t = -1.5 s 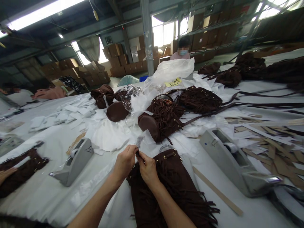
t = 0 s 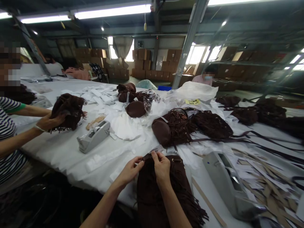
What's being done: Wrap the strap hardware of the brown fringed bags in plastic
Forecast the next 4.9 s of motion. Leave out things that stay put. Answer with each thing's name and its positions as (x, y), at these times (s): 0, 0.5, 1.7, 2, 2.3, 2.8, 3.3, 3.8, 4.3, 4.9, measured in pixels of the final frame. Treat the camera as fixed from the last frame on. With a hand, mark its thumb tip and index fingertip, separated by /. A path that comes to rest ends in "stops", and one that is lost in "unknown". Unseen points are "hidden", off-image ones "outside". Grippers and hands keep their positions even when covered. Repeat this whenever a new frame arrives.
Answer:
brown fringed bag: (165, 192) (166, 191) (162, 188) (161, 191) (161, 191) (159, 192) (161, 187) (166, 191) (167, 190) (168, 194)
translucent plastic strap sleeve: (156, 151) (149, 151) (164, 150) (160, 150) (155, 154) (158, 143) (161, 147) (170, 151) (170, 157) (163, 154)
left hand: (145, 161)/(147, 158) (141, 165)/(141, 156) (138, 160)/(138, 162) (139, 160)/(135, 162) (136, 161)/(134, 164) (139, 160)/(139, 159) (139, 159)/(138, 154) (160, 152)/(155, 159) (158, 160)/(156, 166) (156, 155)/(151, 162)
right hand: (152, 151)/(151, 157) (141, 162)/(140, 162) (162, 148)/(163, 145) (158, 149)/(159, 145) (161, 147)/(159, 147) (155, 138)/(157, 144) (158, 143)/(156, 143) (168, 153)/(166, 144) (176, 150)/(173, 154) (168, 163)/(166, 148)

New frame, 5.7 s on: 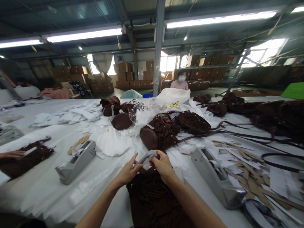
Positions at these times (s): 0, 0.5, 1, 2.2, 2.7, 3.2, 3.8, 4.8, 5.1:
brown fringed bag: (156, 200) (158, 195) (161, 195) hidden hidden (162, 169) (163, 197) (164, 203) (166, 202)
translucent plastic strap sleeve: (148, 155) (145, 156) (142, 160) hidden hidden (147, 158) (147, 163) (150, 171) (150, 170)
left hand: (141, 163)/(138, 152) (138, 155)/(141, 161) (135, 156)/(138, 160) unknown
right hand: (149, 156)/(150, 153) (142, 159)/(143, 158) (138, 162)/(139, 160) unknown

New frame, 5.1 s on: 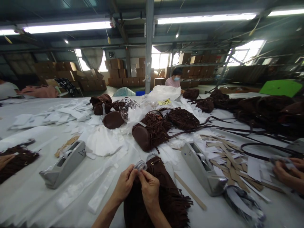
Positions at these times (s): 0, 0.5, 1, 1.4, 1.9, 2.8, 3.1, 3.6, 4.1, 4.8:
brown fringed bag: (156, 195) (154, 191) (151, 197) (151, 198) (150, 198) (151, 199) (151, 198) (153, 197) stops
translucent plastic strap sleeve: (141, 166) (138, 164) (140, 169) (141, 170) (140, 173) (140, 172) (141, 172) (137, 163) (135, 159) (138, 161)
left hand: (137, 167)/(138, 174) (134, 165)/(134, 161) (138, 170)/(142, 172) (140, 173)/(143, 175) (138, 172)/(141, 178) (140, 170)/(142, 174) (140, 168)/(140, 178) (135, 160)/(133, 169) (132, 158)/(135, 164) (137, 162)/(137, 162)
right hand: (138, 170)/(136, 167) (138, 168)/(139, 169) (138, 170)/(140, 163) (139, 173)/(141, 166) (139, 176)/(142, 171) (136, 179)/(135, 167) (137, 176)/(136, 164) (137, 170)/(136, 164) (135, 166)/(133, 163) (140, 165)/(137, 169)

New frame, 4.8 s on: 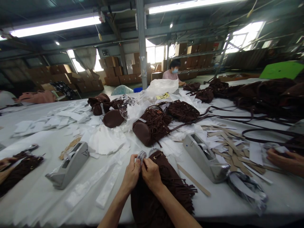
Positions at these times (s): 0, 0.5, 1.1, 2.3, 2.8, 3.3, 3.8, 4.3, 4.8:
brown fringed bag: (159, 190) (161, 190) (162, 189) (159, 185) (159, 192) (160, 199) (155, 196) (156, 195) (158, 196)
translucent plastic strap sleeve: (141, 156) (145, 158) (143, 157) (147, 167) (145, 166) (142, 165) (141, 165) (145, 166) (142, 166)
left hand: (140, 158)/(140, 158) (144, 161)/(147, 161) (141, 159)/(144, 163) (144, 166)/(147, 170) unknown
right hand: (143, 161)/(141, 165) (146, 160)/(143, 163) (144, 162)/(140, 162) (147, 149)/(144, 151) unknown

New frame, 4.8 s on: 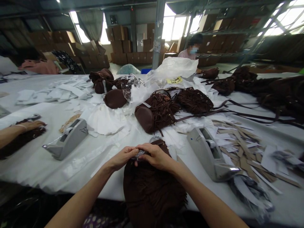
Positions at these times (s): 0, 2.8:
left hand: (140, 149)/(140, 159) (134, 151)/(136, 152)
right hand: (140, 157)/(134, 150) (156, 152)/(154, 143)

